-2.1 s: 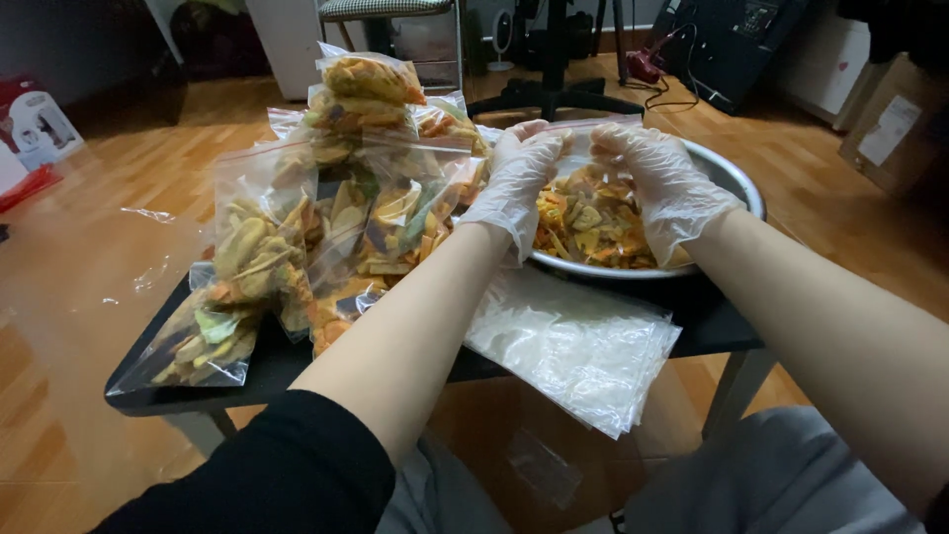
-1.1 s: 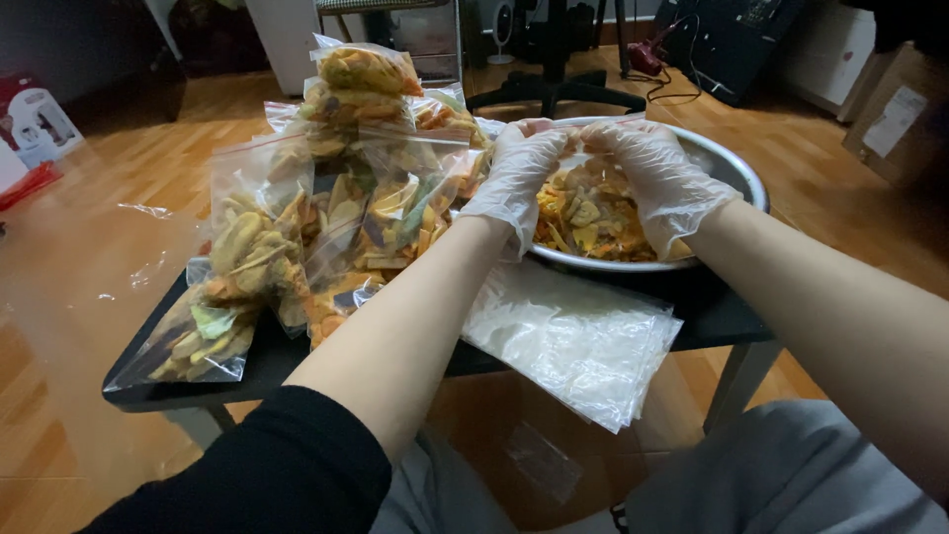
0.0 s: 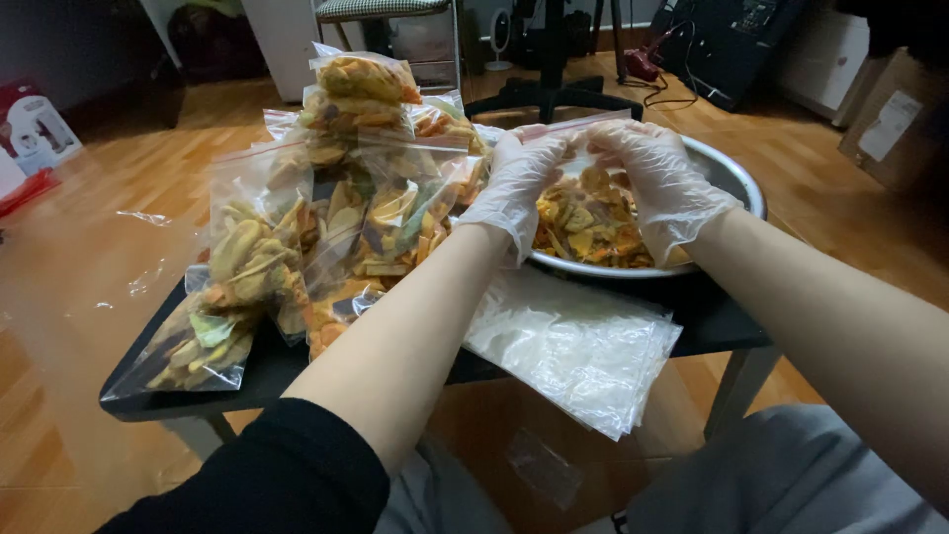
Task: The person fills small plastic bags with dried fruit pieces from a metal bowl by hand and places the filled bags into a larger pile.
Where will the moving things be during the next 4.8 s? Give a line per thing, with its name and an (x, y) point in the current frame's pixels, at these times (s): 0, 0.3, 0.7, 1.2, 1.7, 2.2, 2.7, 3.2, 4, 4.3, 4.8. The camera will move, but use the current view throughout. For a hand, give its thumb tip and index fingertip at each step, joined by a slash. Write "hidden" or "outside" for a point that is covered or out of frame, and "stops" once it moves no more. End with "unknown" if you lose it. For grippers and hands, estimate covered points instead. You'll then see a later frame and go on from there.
clear zip bag of dried fruit: (589, 200) (588, 201) (588, 201) (586, 200) (587, 195) (567, 180) (585, 179) (586, 167) (580, 149) (582, 142) (582, 169)
left hand: (583, 135)/(552, 130) (578, 140)/(547, 124) (573, 137)/(546, 127) (561, 125)/(538, 115) (572, 134)/(556, 130) (583, 150)/(569, 157) (595, 148)/(564, 164) (582, 153)/(574, 157) (590, 154)/(575, 154) (576, 144)/(555, 131) (576, 155)/(564, 144)
right hand: (581, 134)/(591, 136) (571, 135)/(587, 136) (601, 136)/(607, 137) (600, 126)/(611, 126) (620, 109)/(610, 120) (560, 165)/(574, 160) (594, 139)/(583, 154) (579, 146)/(583, 139) (579, 151)/(587, 134) (577, 146)/(595, 130) (592, 142)/(589, 132)

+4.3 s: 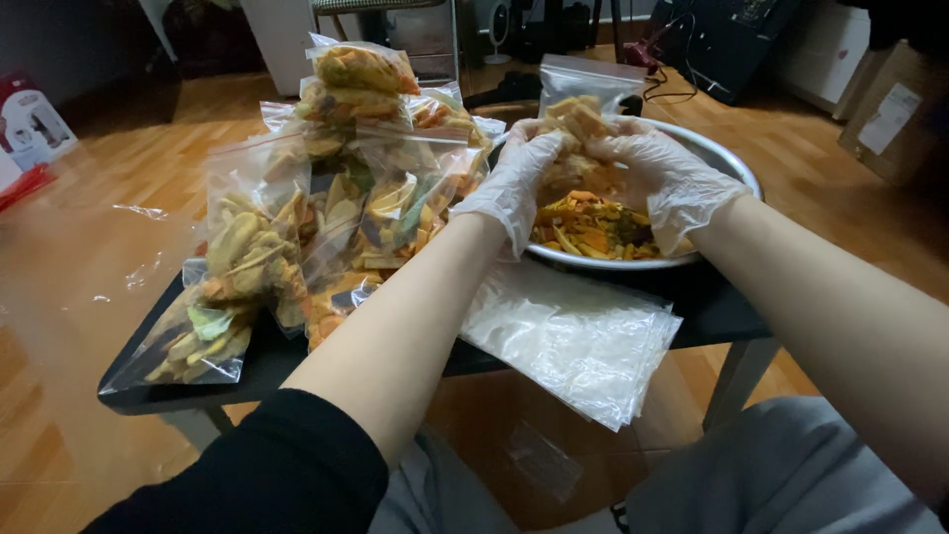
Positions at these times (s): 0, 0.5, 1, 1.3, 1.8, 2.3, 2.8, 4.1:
clear zip bag of dried fruit: (583, 133) (583, 161) (562, 136) (582, 143) (513, 46) outside (333, 34) (318, 26)
left hand: (577, 136)/(555, 123) (577, 147)/(564, 136) (578, 141)/(557, 131) (595, 147)/(576, 134) (500, 29)/outside (358, 10)/outside (325, 34)/(341, 13) (582, 254)/(611, 240)
right hand: (578, 137)/(596, 122) (593, 134)/(589, 124) (593, 132)/(588, 126) (591, 122)/(592, 123) (639, 96)/(600, 132) (609, 112)/(590, 139) (597, 123)/(582, 143) (599, 133)/(586, 150)

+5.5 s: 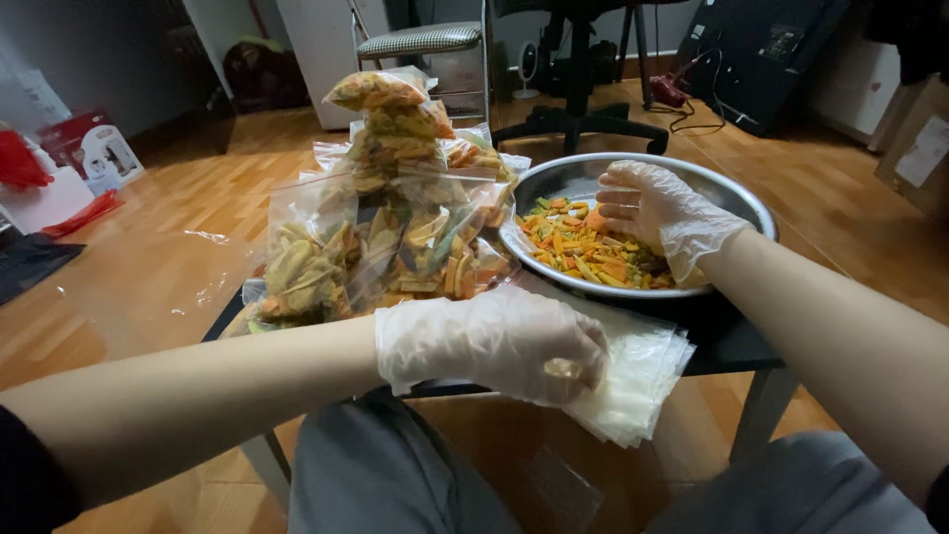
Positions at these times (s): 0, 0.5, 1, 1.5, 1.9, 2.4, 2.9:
left hand: (581, 393)/(580, 393) (573, 362)/(582, 359) (563, 320)/(580, 316) (558, 330)/(579, 302) (566, 356)/(586, 320) (578, 357)/(609, 352) (591, 364)/(605, 351)

